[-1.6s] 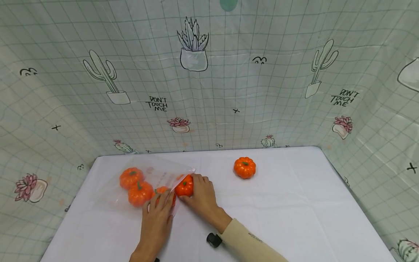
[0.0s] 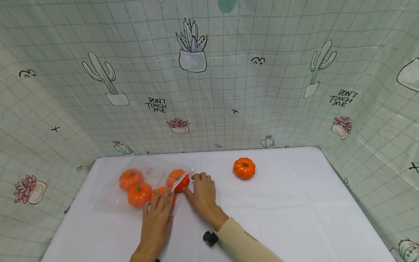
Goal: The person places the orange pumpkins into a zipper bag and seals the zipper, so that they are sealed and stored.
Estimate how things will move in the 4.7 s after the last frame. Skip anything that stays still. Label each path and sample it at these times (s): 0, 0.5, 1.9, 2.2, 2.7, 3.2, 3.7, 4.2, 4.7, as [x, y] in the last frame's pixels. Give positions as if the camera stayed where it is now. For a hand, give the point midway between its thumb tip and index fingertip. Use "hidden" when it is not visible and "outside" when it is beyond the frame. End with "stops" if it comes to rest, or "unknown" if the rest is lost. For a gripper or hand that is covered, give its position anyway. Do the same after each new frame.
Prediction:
small orange pumpkin: [244, 168] [244, 168] [244, 168] [244, 169] [223, 181] [199, 192] [189, 190] [184, 186] [186, 186]
right hand: [190, 182] [193, 181] [248, 169] [247, 171] [227, 182] [205, 192] [194, 190] [188, 185] [191, 187]

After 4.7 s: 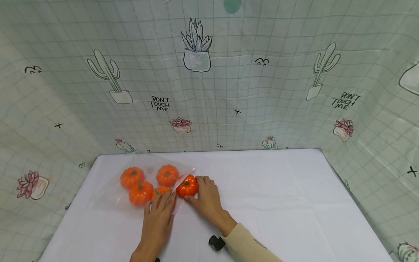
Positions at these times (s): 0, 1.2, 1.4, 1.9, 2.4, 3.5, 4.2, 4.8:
small orange pumpkin: [187, 186] [180, 178] [179, 175] [188, 175] stops
clear zipper bag: [145, 185] [146, 184] [146, 184] [149, 185] [151, 187] [156, 192] stops
left hand: [176, 203] [178, 203] [180, 203] [184, 201] [188, 201] [202, 193] [194, 162] [199, 163]
right hand: [192, 187] [191, 182] [192, 180] [193, 178] [202, 179] [213, 176] [212, 175] [211, 171]

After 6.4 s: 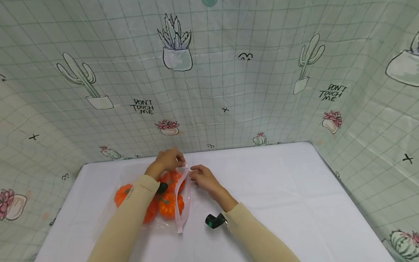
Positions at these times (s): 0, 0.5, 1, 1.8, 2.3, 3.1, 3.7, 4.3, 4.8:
left hand: [186, 164] [186, 164] [188, 164] [188, 162] [191, 163] [189, 162] [186, 159] [182, 154] [178, 152]
right hand: [192, 171] [190, 169] [190, 168] [190, 167] [191, 170] [191, 174] [191, 183] [192, 202] [194, 220]

